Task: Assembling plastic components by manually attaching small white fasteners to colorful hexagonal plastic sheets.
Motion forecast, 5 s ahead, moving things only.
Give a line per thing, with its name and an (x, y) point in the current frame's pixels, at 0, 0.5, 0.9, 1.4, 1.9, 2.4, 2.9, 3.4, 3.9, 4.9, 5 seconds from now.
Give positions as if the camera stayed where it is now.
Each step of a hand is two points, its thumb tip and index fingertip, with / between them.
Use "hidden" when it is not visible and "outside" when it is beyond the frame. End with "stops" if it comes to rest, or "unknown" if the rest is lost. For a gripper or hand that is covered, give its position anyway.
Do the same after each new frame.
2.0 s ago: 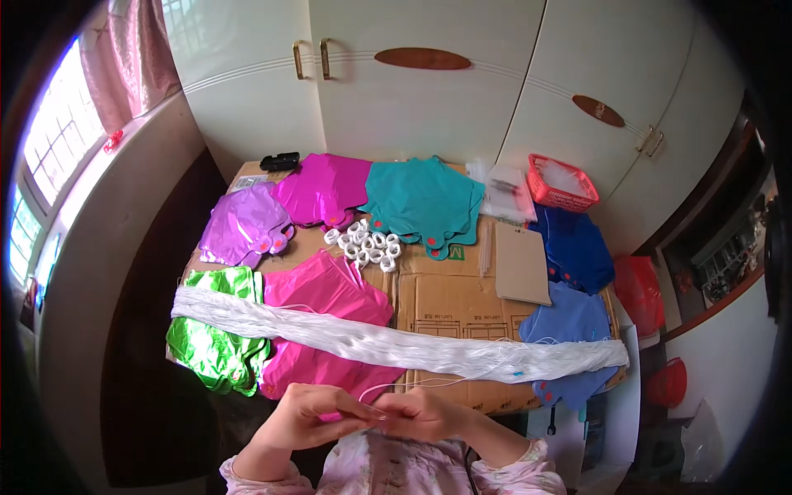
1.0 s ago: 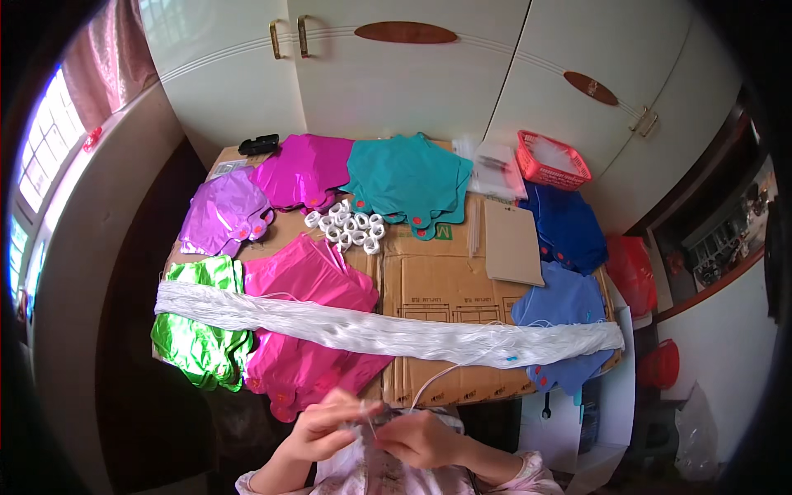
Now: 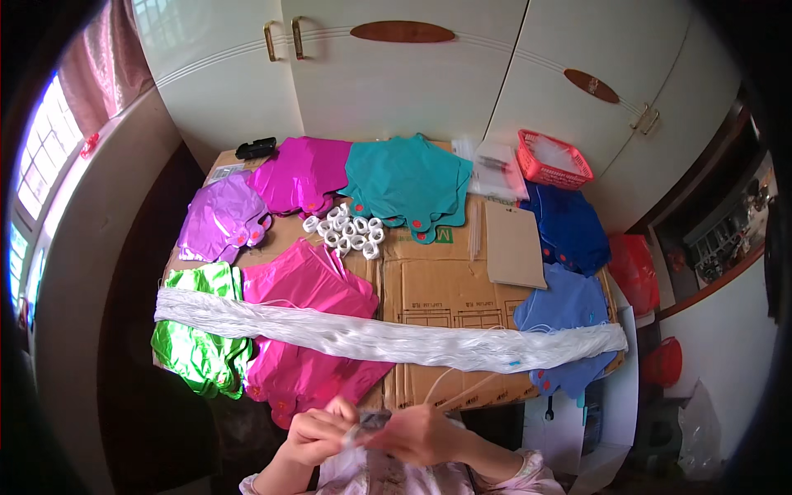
white string wound into a coil: (353, 436) (360, 420) (343, 410) (310, 403) (317, 375) (340, 427) (276, 393) (350, 437) (326, 406) (380, 428) (363, 419)
left hand: (342, 449)/(350, 447) (359, 428)/(361, 422) (334, 416)/(337, 417) (275, 422)/(302, 427) (320, 394)/(321, 379) (333, 433)/(332, 433) (262, 407)/(278, 395) (349, 427)/(347, 428) (338, 434)/(341, 425) (364, 434)/(377, 421) (359, 429)/(373, 419)
right hand: (383, 445)/(384, 441) (379, 414)/(382, 411) (375, 401)/(379, 401) (364, 405)/(367, 402) (368, 419)/(371, 419) (372, 408)/(376, 406) (374, 411)/(375, 410) (383, 433)/(382, 430) (366, 438)/(367, 433) (389, 416)/(390, 409) (379, 424)/(379, 416)

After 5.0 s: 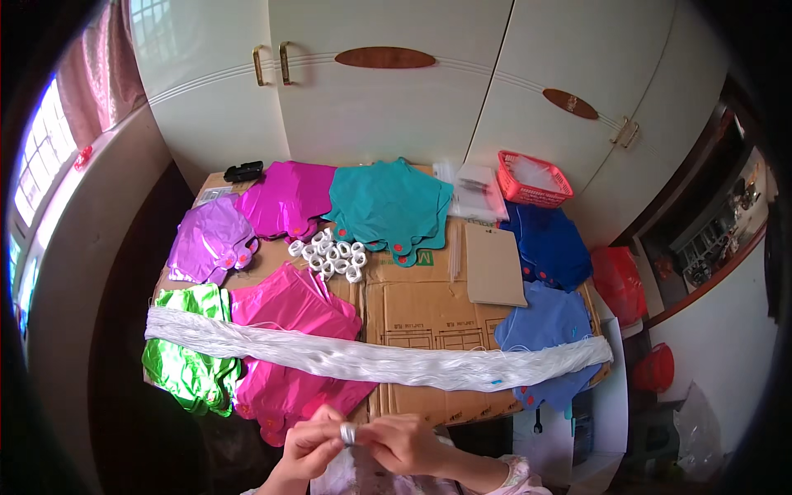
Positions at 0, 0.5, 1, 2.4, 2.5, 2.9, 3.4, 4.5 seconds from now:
white string wound into a coil: (348, 434) (353, 404) (356, 398) (368, 410) (364, 412) (372, 429) (373, 422) (317, 262)
left hand: (344, 444)/(358, 434) (346, 410)/(359, 405) (350, 411)/(363, 393) (367, 418)/(366, 410) (366, 421)/(367, 417) (371, 438)/(372, 434) (368, 426)/(359, 419) (338, 293)/(340, 283)
right hand: (364, 439)/(364, 432) (409, 400)/(401, 389) (372, 406)/(375, 389) (379, 420)/(378, 410) (382, 422)/(377, 408) (379, 434)/(376, 422) (385, 423)/(382, 414) (505, 379)/(509, 376)

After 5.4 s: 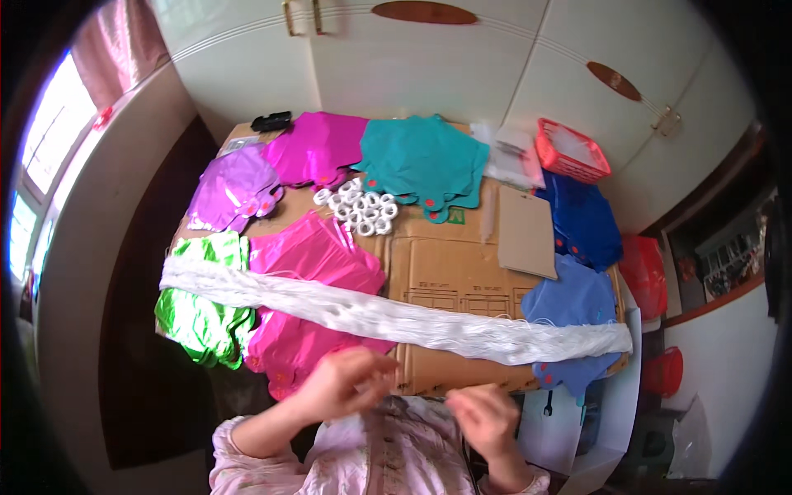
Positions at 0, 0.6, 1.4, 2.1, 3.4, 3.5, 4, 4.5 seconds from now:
white string wound into a coil: (427, 391) (364, 378) (314, 271) (467, 368) (288, 354) (279, 325) (376, 384) (385, 399)
left hand: (387, 387)/(392, 365) (322, 408)/(321, 403) (310, 428)/(315, 420) (412, 363)/(419, 341) (84, 313)/(86, 302) (69, 273)/(74, 273) (380, 426)/(393, 417) (348, 406)/(366, 405)
right hand: (454, 401)/(454, 395) (376, 380)/(376, 369) (358, 273)/(361, 271) (512, 380)/(515, 376) (477, 356)/(479, 359) (499, 332)/(502, 336) (399, 407)/(399, 347) (400, 389)/(397, 386)

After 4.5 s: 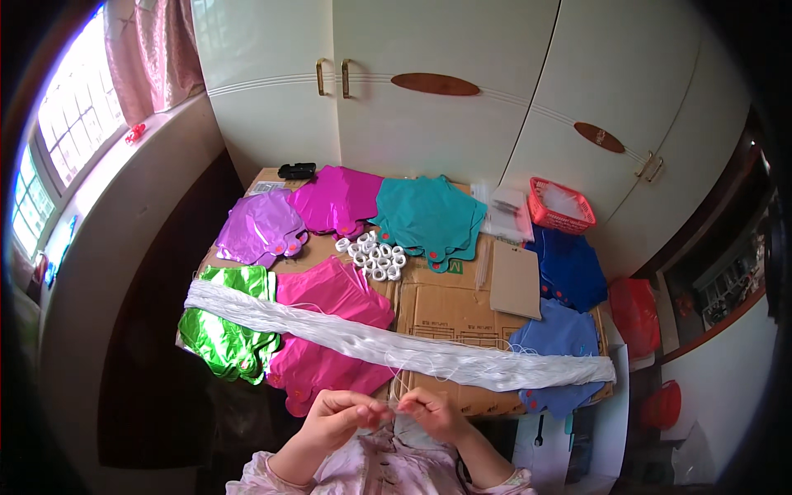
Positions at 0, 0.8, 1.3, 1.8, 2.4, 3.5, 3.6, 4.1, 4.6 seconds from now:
white string wound into a coil: (391, 410) (388, 427) (366, 426) (397, 400) (342, 379) (365, 396) (363, 432) (361, 386) (367, 421)
left hand: (363, 408)/(377, 409) (376, 413)/(384, 413) (356, 435)/(370, 436) (393, 409)/(395, 396) (333, 384)/(346, 383) (359, 401)/(365, 394) (351, 443)/(364, 438) (362, 401)/(367, 403) (366, 426)/(371, 433)
right hand: (403, 405)/(400, 403) (398, 443)/(400, 437) (397, 423)/(399, 417) (409, 416)/(415, 416) (391, 413)/(397, 411) (388, 416)/(390, 419) (395, 408)/(399, 413) (382, 430)/(386, 427) (396, 418)/(399, 415)

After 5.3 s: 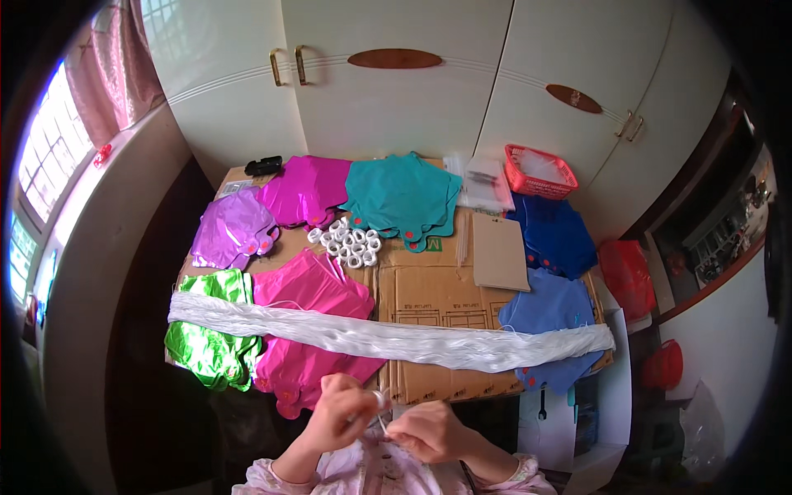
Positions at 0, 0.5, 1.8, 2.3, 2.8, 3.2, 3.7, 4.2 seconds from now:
white string wound into a coil: (380, 401) (369, 403) (381, 374) (392, 397) (381, 380) (384, 385) (378, 396) (388, 265)
left hand: (367, 414)/(382, 410) (360, 409)/(378, 403) (381, 389)/(390, 368) (396, 405)/(399, 401) (373, 383)/(386, 388) (384, 389)/(394, 392) (379, 400)/(373, 391) (329, 375)/(325, 373)
right hand: (394, 431)/(396, 427) (387, 402)/(387, 399) (388, 389)/(391, 382) (396, 402)/(405, 390) (393, 385)/(392, 378) (404, 394)/(393, 377) (387, 394)/(385, 387) (393, 257)/(394, 256)

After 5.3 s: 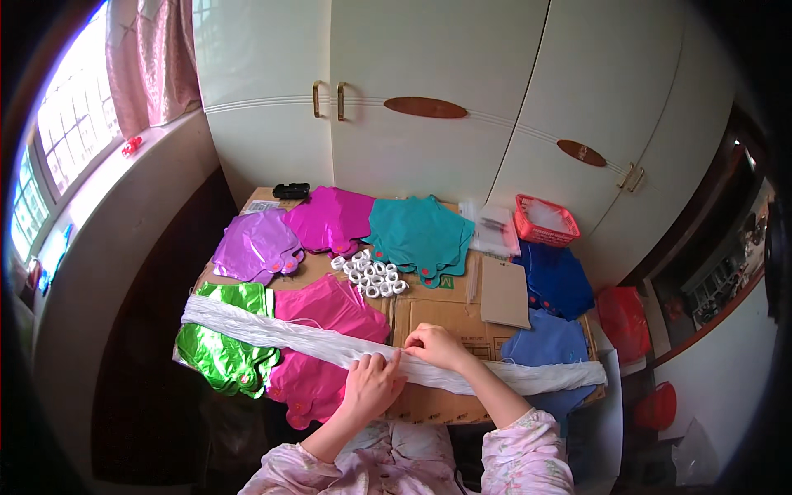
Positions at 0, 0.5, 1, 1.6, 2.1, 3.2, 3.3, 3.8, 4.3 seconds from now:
loose white string strand: (402, 348) (405, 347) (404, 345) (511, 341) (456, 393) (366, 382) (399, 391) (388, 405) (375, 406)
left hand: (402, 378)/(398, 351) (408, 381)/(399, 351) (410, 380)/(400, 349) (413, 378)/(401, 348) (451, 418)/(452, 380) (315, 366)/(323, 358) (387, 405)/(395, 399) (351, 394)/(369, 388) (378, 420)/(386, 411)
right hand: (408, 349)/(409, 346) (410, 346)/(413, 347) (412, 341)/(415, 343) (622, 337)/(622, 338) (467, 398)/(468, 395) (420, 400)/(438, 353) (398, 421)/(413, 356) (404, 411)/(404, 410) (399, 421)/(393, 423)

